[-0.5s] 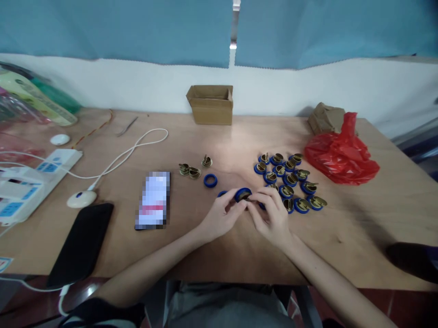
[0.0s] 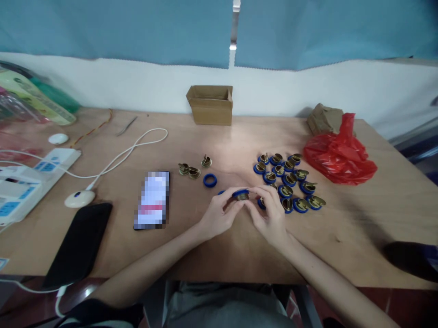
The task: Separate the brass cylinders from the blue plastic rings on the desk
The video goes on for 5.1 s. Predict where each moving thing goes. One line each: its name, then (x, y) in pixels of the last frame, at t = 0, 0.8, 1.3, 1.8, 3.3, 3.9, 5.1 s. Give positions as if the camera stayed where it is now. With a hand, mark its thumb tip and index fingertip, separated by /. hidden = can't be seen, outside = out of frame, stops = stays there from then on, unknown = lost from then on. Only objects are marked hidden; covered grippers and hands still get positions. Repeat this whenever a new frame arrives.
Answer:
brass cylinder: (242, 198) (242, 199) (242, 191) (237, 190) (246, 175) (253, 174) (239, 190)
blue plastic ring: (240, 193) (242, 196) (242, 196) (238, 193) (236, 199) (211, 178) (212, 176)
left hand: (244, 200)/(249, 191) (241, 203)/(248, 189) (232, 200)/(237, 195) (228, 199)/(230, 193) (230, 198)/(235, 192) (206, 174)/(208, 177) (240, 186)/(244, 185)
right hand: (249, 199)/(248, 191) (249, 200)/(249, 197) (247, 201)/(246, 196) (243, 203)/(241, 191) (263, 189)/(251, 176) (261, 194)/(254, 179) (249, 204)/(247, 196)

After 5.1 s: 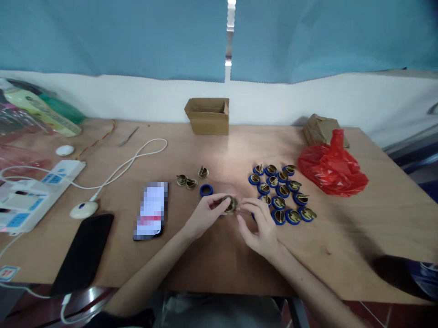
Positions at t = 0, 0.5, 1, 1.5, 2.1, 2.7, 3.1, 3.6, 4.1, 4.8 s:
brass cylinder: (231, 205) (237, 207) (237, 211) (236, 212) (204, 198) (186, 195) stops
left hand: (233, 200)/(237, 197) (236, 214)/(242, 198) (235, 215)/(241, 203) (231, 214)/(242, 203) (210, 203)/(210, 191) (188, 199)/(189, 190) (220, 215)/(223, 213) (204, 192)/(206, 195) (196, 173)/(196, 177) (226, 181)/(224, 183)
right hand: (241, 218)/(238, 211) (244, 207)/(243, 203) (244, 211)/(239, 204) (238, 212)/(244, 224) (238, 211)/(237, 211) (236, 211)/(230, 211) (232, 217)/(229, 221) (235, 217)/(229, 207) (251, 206)/(245, 203) (269, 190)/(265, 185)

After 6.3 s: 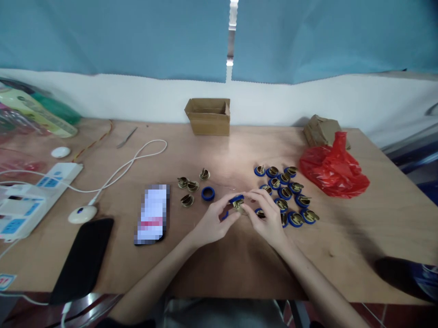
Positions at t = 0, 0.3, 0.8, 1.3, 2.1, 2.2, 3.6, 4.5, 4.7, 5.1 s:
brass cylinder: (237, 205) (237, 206) (236, 210) (235, 209) (236, 201) (236, 200) (238, 204) (234, 210) (228, 204) (191, 218)
blue plastic ring: (236, 199) (236, 200) (236, 204) (234, 203) (232, 204) (232, 204) (208, 192) stops
left hand: (240, 213)/(244, 196) (242, 216)/(243, 196) (238, 217)/(242, 200) (239, 218)/(240, 198) (226, 197)/(235, 184) (228, 198)/(235, 185) (232, 203)/(236, 195) (236, 215)/(242, 203) (227, 211)/(229, 197) (194, 223)/(195, 211)
right hand: (245, 204)/(242, 196) (246, 207)/(242, 198) (245, 206)/(242, 203) (245, 206)/(244, 209) (241, 204)/(243, 208) (241, 204)/(244, 209) (236, 211)/(242, 213) (238, 211)/(244, 225) (246, 202)/(245, 217) (237, 204)/(231, 205)

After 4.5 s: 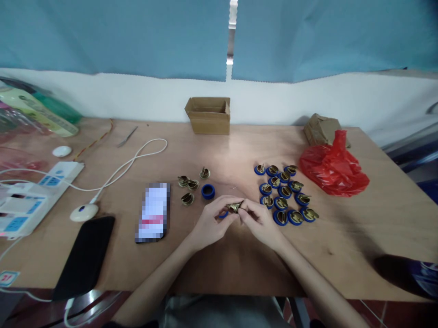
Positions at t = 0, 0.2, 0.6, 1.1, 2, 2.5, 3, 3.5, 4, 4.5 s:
brass cylinder: (234, 208) (229, 202) (192, 216) (190, 212) stops
brass cylinder: (266, 188) (266, 188) (266, 188) (266, 188) (266, 188) (266, 188) (237, 206) (236, 207) stops
blue plastic ring: (265, 190) (265, 190) (265, 190) (265, 190) (265, 190) (265, 191) (235, 203) stops
left hand: (236, 213)/(242, 202) (227, 209)/(230, 195) (194, 221)/(195, 209) (190, 215)/(188, 203) (216, 233)/(222, 229) (217, 232)/(222, 228) (237, 207)/(240, 199) (242, 217)/(242, 197) stops
right hand: (238, 209)/(244, 223) (245, 200)/(245, 214) (237, 202)/(231, 203) (238, 213)/(228, 209) (233, 207)/(225, 195) (273, 187)/(266, 185) (249, 204)/(244, 203) (243, 205)/(240, 198) (244, 206)/(242, 199) (245, 204)/(244, 204)

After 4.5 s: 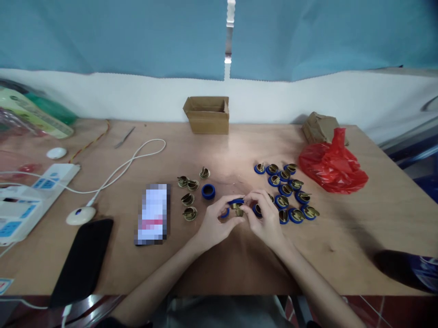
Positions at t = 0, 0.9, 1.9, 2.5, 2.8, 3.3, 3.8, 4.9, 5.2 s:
brass cylinder: (237, 210) (232, 201) (243, 198) (247, 193) (245, 195) (245, 198) (237, 203) (232, 201) (230, 203)
blue plastic ring: (236, 201) (231, 201) (230, 200) (208, 189) stops
left hand: (241, 217)/(242, 198) (235, 210)/(237, 194) (236, 210)/(231, 192) (212, 190)/(210, 181) (211, 192)/(210, 184) (216, 192)/(215, 182) (233, 203)/(237, 195) (228, 199)/(232, 193) (230, 207)/(234, 197)
right hand: (245, 204)/(244, 203) (242, 207)/(241, 206) (244, 199)/(252, 206) (247, 197)/(257, 204) (244, 200)/(255, 206) (238, 204)/(251, 207) (234, 210)/(241, 214) (250, 198)/(250, 213) (249, 195)/(243, 191)

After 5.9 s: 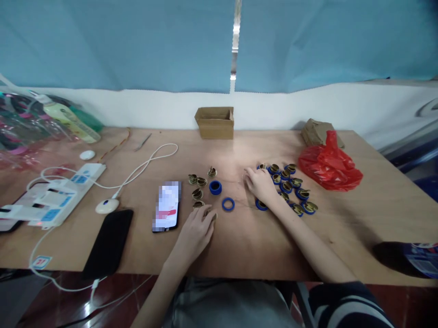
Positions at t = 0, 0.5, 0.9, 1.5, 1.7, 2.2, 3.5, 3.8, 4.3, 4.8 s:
blue plastic ring: (228, 204) (229, 201) (231, 198) (215, 184) stops
brass cylinder: (262, 202) (262, 202) (262, 202) (262, 202) (262, 202) (262, 202) (245, 202) (246, 203) (246, 205) (243, 202)
blue plastic ring: (261, 205) (261, 205) (261, 205) (261, 205) (261, 205) (261, 205) (244, 199) stops
left hand: (210, 220)/(217, 212) (229, 203)/(229, 203) (230, 197)/(228, 195) (214, 178)/(213, 182) (214, 178)/(213, 182) (228, 185)/(229, 180) (249, 207)/(250, 196) (249, 209)/(249, 197) (248, 214)/(250, 197) (248, 211)/(249, 198)
right hand: (247, 176)/(244, 175) (264, 190)/(265, 193) (260, 199)/(266, 205) (259, 197)/(265, 204) (259, 198)/(265, 205) (259, 196)/(261, 200) (251, 200)/(249, 198) (251, 201)/(251, 202) (252, 203)/(253, 205) (250, 207)/(250, 210)

